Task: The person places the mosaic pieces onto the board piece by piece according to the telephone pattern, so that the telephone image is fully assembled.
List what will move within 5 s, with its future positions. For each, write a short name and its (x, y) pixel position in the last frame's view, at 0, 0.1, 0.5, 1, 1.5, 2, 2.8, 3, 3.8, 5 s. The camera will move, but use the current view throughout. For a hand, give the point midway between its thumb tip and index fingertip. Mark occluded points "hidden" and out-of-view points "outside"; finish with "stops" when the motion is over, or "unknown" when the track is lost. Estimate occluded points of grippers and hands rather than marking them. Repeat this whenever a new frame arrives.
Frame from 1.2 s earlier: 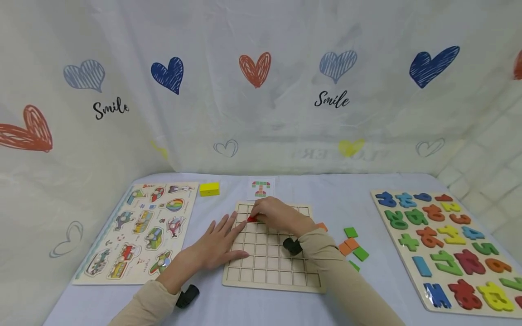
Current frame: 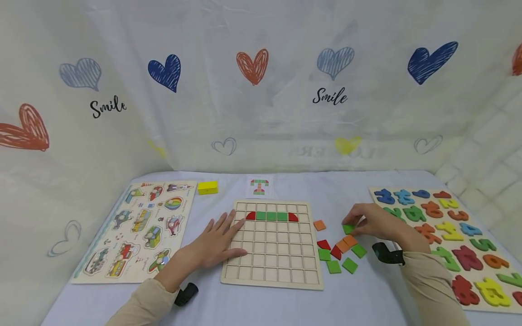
green square tile: (348, 229) (348, 229) (349, 228) (349, 227) (345, 222) (305, 211) (294, 226) stops
right hand: (355, 232) (355, 232) (357, 231) (357, 231) (352, 224) (313, 213) (299, 226) (299, 226) (299, 227) (300, 222)

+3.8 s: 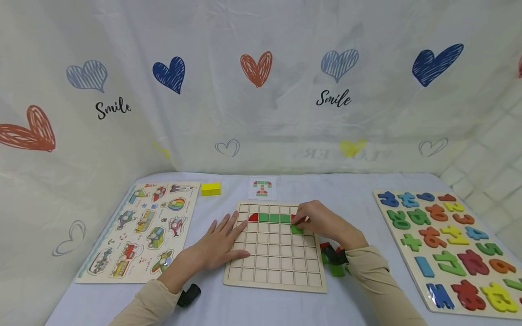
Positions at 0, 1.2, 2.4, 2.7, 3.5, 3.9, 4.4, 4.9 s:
green square tile: hidden hidden (364, 256) (364, 255) (363, 231) stops
right hand: (302, 229) (303, 224) (363, 249) (364, 249) (366, 231) stops

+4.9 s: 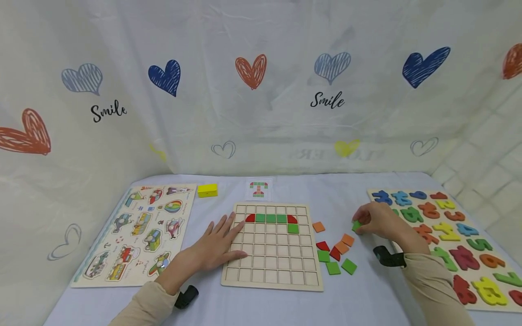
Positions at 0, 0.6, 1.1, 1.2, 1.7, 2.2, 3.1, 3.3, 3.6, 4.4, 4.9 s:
green square tile: (356, 225) (320, 209) (263, 217) (257, 219) (250, 227) stops
right hand: (363, 229) (326, 212) (270, 218) (264, 222) (255, 225) (254, 225) (254, 226) (254, 226) (255, 228) (302, 220) (324, 228)

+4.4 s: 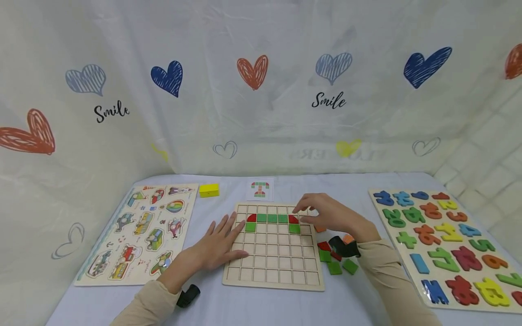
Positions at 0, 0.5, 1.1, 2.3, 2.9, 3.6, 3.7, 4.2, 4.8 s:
orange square tile: (320, 229) (320, 227) (320, 225) (323, 222) (295, 208) (272, 227) stops
right hand: (303, 220) (325, 228) (325, 227) (327, 224) (300, 212) (275, 228) stops

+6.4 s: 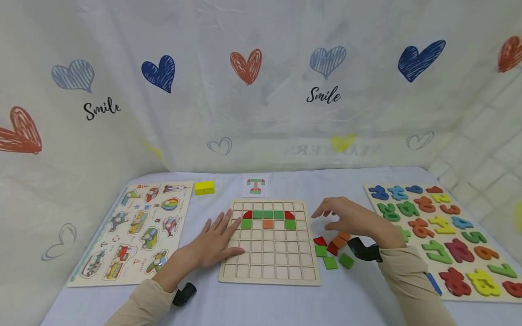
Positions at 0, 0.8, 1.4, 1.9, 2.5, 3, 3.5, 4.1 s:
orange square tile: (344, 235) (344, 232) (343, 232) (338, 224) (289, 213) (268, 230) (268, 234) (268, 234)
right hand: (325, 227) (349, 235) (350, 236) (343, 227) (294, 217) (274, 232) stops

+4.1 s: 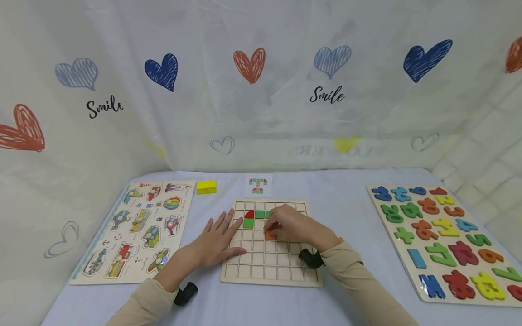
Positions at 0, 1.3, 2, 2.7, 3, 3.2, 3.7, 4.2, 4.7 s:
orange square tile: (341, 243) (341, 243) (341, 243) (340, 243) (340, 244) (340, 243) (341, 242) (333, 220) (302, 209)
right hand: (274, 236) (275, 236) (333, 240) (347, 248) (347, 248) (347, 248) (346, 246) (336, 229) (308, 218)

